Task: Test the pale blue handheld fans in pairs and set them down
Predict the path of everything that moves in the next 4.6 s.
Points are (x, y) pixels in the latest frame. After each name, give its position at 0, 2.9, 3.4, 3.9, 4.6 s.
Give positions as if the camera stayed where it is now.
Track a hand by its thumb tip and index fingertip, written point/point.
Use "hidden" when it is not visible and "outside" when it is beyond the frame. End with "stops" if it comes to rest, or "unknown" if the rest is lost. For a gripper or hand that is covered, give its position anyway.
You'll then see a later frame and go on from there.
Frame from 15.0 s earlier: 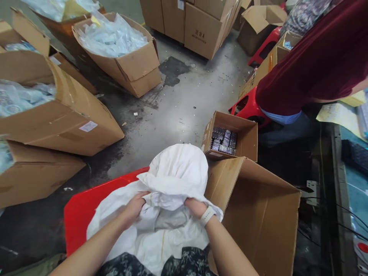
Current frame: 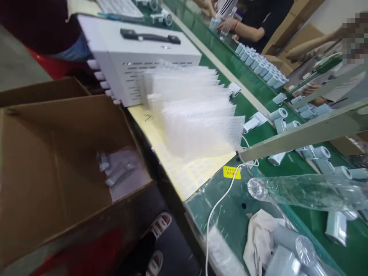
pale blue handheld fan: hidden outside (256, 267) (313, 255) outside
pale blue handheld fan: hidden outside (285, 268) (348, 262) outside
white charging cable: (215, 209) (215, 209) (211, 261) outside outside

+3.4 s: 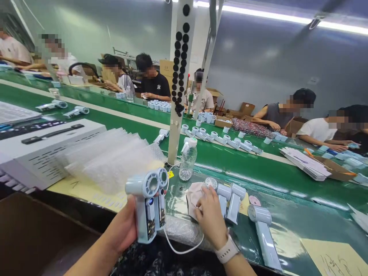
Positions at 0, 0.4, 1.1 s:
pale blue handheld fan: (144, 205) (159, 184) (169, 185)
pale blue handheld fan: (160, 198) (172, 178) (182, 178)
white charging cable: (177, 252) (166, 256) (169, 255)
left hand: (134, 195)/(157, 193) (146, 177)/(167, 183) (151, 178)/(177, 188)
right hand: (199, 207)/(195, 207) (176, 224)/(174, 227) (180, 215)/(179, 232)

